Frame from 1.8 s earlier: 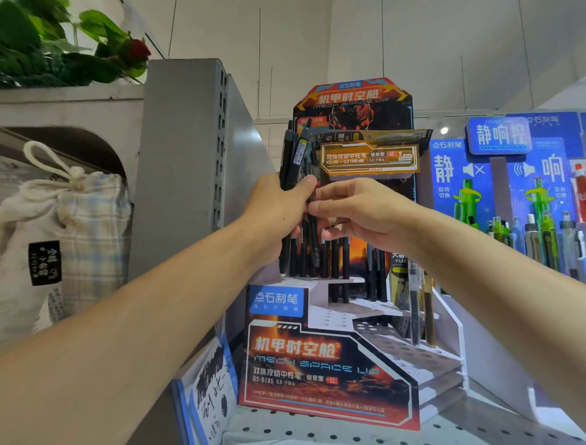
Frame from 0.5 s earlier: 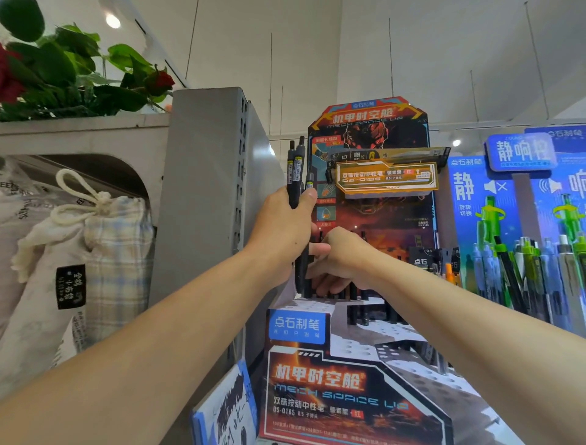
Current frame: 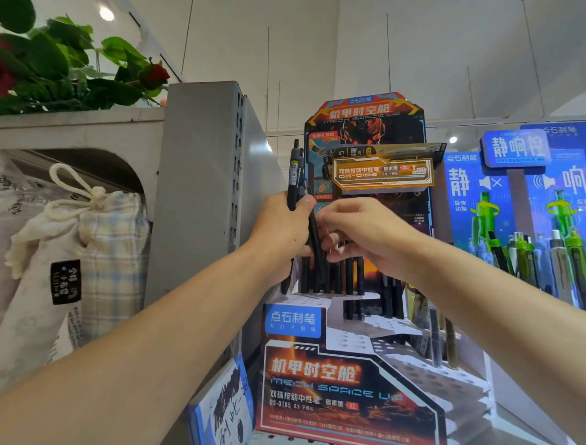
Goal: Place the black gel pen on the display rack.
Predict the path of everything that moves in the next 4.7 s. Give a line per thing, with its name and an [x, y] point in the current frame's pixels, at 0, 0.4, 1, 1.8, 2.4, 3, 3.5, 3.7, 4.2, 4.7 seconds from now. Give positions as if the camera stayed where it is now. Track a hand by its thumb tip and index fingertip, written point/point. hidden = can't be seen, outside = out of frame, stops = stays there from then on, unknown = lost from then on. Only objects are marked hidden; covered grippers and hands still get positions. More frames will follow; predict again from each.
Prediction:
bunch of black gel pens: [294, 204] [295, 201] [294, 197] [297, 203] [295, 198] [302, 189] [299, 199] [305, 205] [306, 207] [301, 211]
black gel pen: [314, 234] [323, 240] [316, 262] hidden hidden hidden hidden hidden hidden hidden
black gel pen: hidden hidden hidden [313, 238] [329, 233] [331, 245] [333, 257] [330, 259] [324, 259] [329, 259]
left hand: [306, 191]/[310, 192] [306, 185]/[306, 188] [304, 184]/[306, 188] [310, 189]/[319, 200] [307, 181]/[317, 191] [315, 180]/[330, 194] [312, 197]/[324, 206] [318, 197]/[337, 207] [318, 196]/[334, 202] [315, 197]/[333, 203]
right hand: [315, 217]/[310, 225] [318, 228]/[323, 227] [310, 254]/[325, 253] [317, 217]/[311, 225] [323, 226]/[321, 230] [327, 238]/[331, 236] [326, 257]/[337, 268] [324, 256]/[335, 268] [320, 257]/[331, 266] [325, 252]/[333, 259]

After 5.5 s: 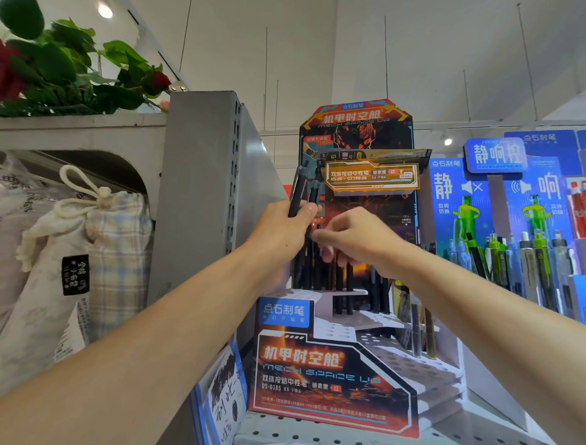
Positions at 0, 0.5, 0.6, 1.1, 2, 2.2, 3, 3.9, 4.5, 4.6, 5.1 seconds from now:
bunch of black gel pens: [299, 211] [294, 214] [284, 211] [289, 215] hidden hidden hidden hidden hidden hidden hidden
black gel pen: [309, 225] [314, 224] [320, 223] [335, 243] [329, 259] [329, 258] hidden hidden hidden hidden hidden
black gel pen: hidden hidden hidden hidden [304, 218] [305, 219] [332, 232] [339, 257] stops
left hand: [311, 200]/[319, 203] [311, 199]/[319, 205] [301, 196]/[311, 207] [291, 205]/[298, 208] [313, 205]/[312, 205] [313, 207]/[312, 204] [327, 230]/[317, 224] [395, 413]/[387, 404] outside outside outside
right hand: [311, 234]/[318, 246] [313, 229]/[312, 229] [318, 230]/[321, 231] [331, 245]/[339, 245] [325, 263]/[334, 273] [324, 254]/[337, 265] [333, 235]/[334, 233] [331, 257]/[344, 263] [343, 258]/[349, 256] [340, 260]/[347, 260] [340, 269]/[351, 272]

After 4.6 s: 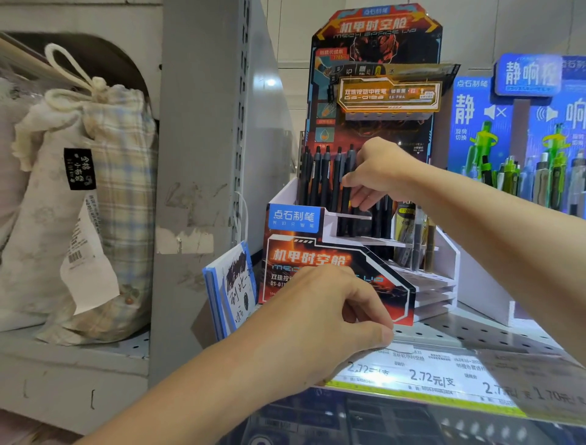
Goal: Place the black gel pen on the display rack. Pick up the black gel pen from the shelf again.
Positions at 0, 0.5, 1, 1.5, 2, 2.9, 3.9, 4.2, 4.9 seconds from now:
left hand: [395, 330]/[391, 334] [394, 328]/[393, 334] [470, 290]/[455, 303] unknown
right hand: [346, 184]/[354, 186] [347, 193]/[356, 197] [391, 164]/[393, 169] unknown

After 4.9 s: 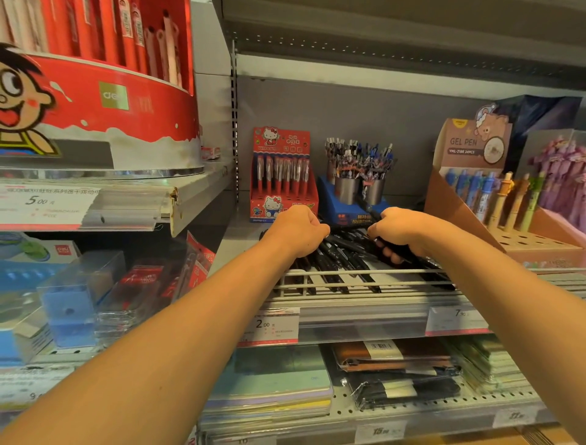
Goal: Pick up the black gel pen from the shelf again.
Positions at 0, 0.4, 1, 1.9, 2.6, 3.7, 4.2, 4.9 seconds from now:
bunch of black gel pens: [396, 248] [377, 195] [336, 189] [274, 179] [278, 182] [283, 190] [288, 195] [275, 183]
small bunch of black gel pens: hidden hidden hidden hidden hidden [361, 225] [374, 222] [310, 178]
left hand: [326, 224]/[324, 234] [339, 201]/[334, 217] [337, 204]/[335, 202] [282, 173]/[292, 183] [284, 185]/[286, 190] [295, 194]/[294, 201] [303, 199]/[301, 206] [308, 168]/[302, 180]
right hand: [374, 234]/[377, 241] [354, 181]/[356, 190] [324, 168]/[312, 178] [313, 194]/[308, 196] [315, 233]/[324, 221] [341, 223]/[351, 227] [353, 215]/[358, 217] [299, 171]/[291, 176]

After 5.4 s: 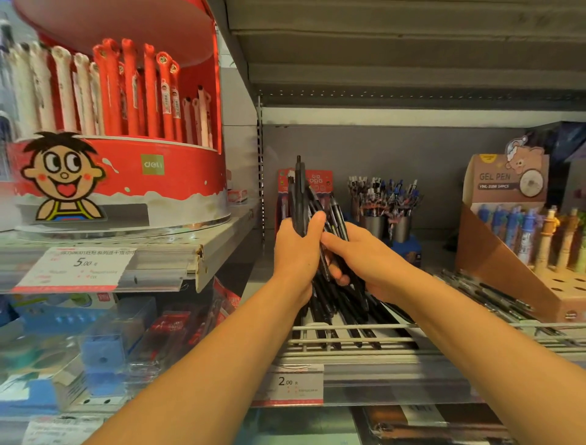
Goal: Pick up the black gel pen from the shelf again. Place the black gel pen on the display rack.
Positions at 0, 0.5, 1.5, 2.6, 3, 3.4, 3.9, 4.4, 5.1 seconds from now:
bunch of black gel pens: [301, 220] [298, 219] [295, 143] hidden hidden outside outside outside outside
black gel pen: hidden hidden [373, 167] hidden outside outside outside outside outside
left hand: [318, 212]/[313, 223] [322, 210]/[325, 225] [307, 133]/[306, 152] unknown
right hand: [321, 234]/[319, 248] [329, 231]/[324, 250] [326, 133]/[323, 158] unknown

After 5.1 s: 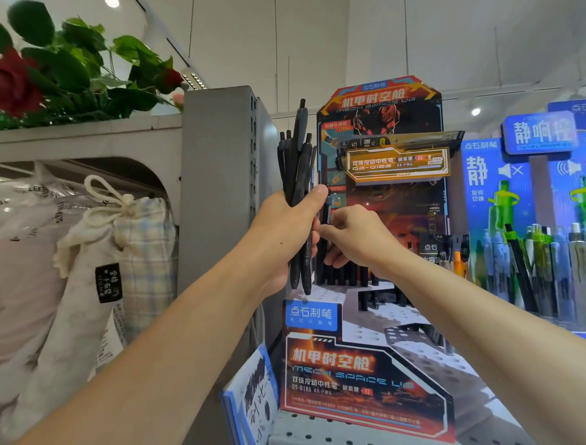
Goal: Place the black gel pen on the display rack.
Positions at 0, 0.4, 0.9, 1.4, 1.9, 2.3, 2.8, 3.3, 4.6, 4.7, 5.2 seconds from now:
black gel pen: [322, 239] [322, 238] [321, 240] [318, 253] [316, 255] hidden hidden hidden hidden hidden hidden
black gel pen: hidden hidden hidden hidden hidden hidden [322, 240] [356, 213] [331, 251] stops
left hand: [322, 183]/[320, 203] [322, 180]/[323, 200] [323, 181]/[323, 200] [322, 182]/[322, 198] [321, 183]/[321, 197] [321, 178]/[324, 198] [333, 184]/[333, 208] [321, 194]/[327, 209] [323, 183]/[328, 191] stops
right hand: [319, 226]/[327, 237] [319, 226]/[326, 237] [317, 226]/[325, 238] [310, 251]/[321, 257] [312, 256]/[318, 262] [315, 236]/[323, 242] [318, 242]/[324, 238] [340, 231]/[335, 233] [323, 265]/[337, 269] [322, 265]/[337, 269] [322, 269]/[337, 274]

